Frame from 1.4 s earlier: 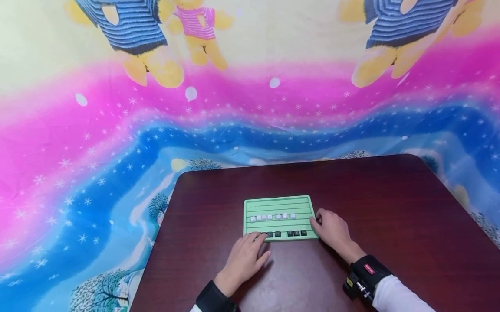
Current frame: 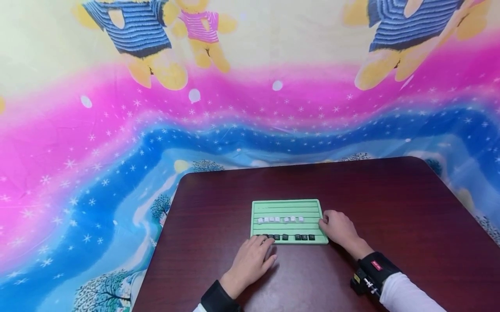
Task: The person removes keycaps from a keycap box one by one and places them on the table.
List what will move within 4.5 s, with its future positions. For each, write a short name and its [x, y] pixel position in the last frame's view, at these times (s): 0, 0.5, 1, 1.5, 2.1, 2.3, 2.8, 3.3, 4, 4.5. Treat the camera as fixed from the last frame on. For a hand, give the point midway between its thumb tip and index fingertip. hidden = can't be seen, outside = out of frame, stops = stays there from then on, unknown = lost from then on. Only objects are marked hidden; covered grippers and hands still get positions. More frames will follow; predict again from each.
left hand: [278, 248] [279, 249] [279, 249] [282, 248] [292, 245] [298, 244] [308, 244] [315, 241] stops

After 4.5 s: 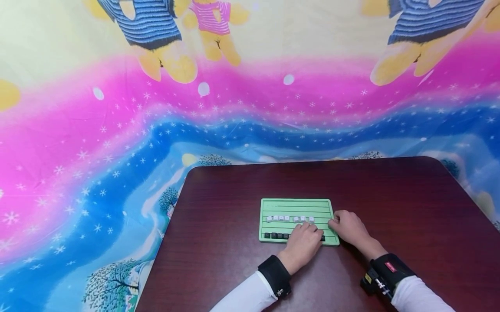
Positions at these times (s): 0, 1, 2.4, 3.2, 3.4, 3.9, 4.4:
black keycap: [323, 238] [324, 238] [335, 253] [336, 259] stops
left hand: [324, 240] [324, 239] [336, 254] [337, 260] stops

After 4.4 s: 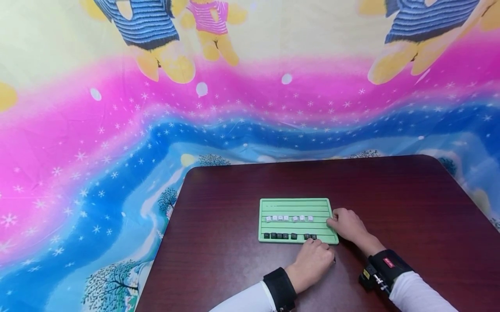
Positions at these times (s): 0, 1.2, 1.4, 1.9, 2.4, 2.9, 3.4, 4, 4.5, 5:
left hand: [335, 259] [328, 241] [325, 237] [317, 234] [317, 236] [318, 239] [318, 240] [316, 238] stops

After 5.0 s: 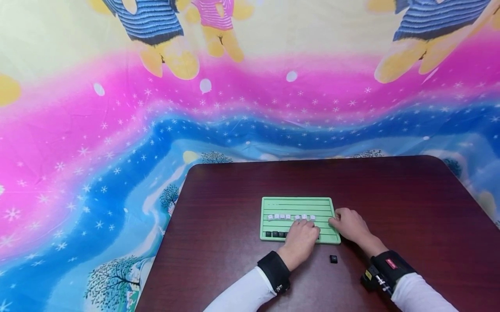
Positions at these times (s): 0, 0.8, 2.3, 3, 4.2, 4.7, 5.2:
left hand: [317, 236] [318, 237] [321, 239] [324, 247] [329, 257] stops

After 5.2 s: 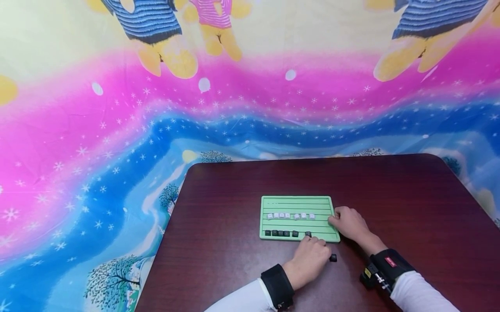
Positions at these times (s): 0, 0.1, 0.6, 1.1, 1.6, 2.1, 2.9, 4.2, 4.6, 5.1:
left hand: [329, 257] [329, 257] [331, 258] [332, 257] [329, 248] [325, 243] [320, 236] [314, 236] stops

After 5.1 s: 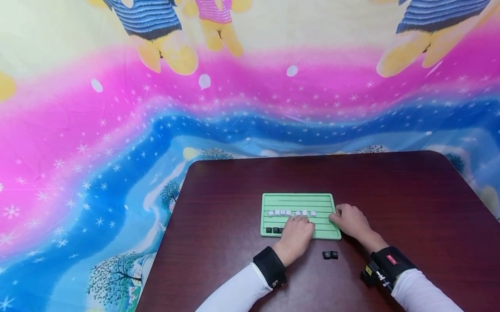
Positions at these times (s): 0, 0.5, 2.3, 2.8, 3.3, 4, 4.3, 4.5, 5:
left hand: [312, 233] [312, 233] [313, 231] [314, 232] [314, 235] [318, 240] [319, 242] [318, 244] [318, 250]

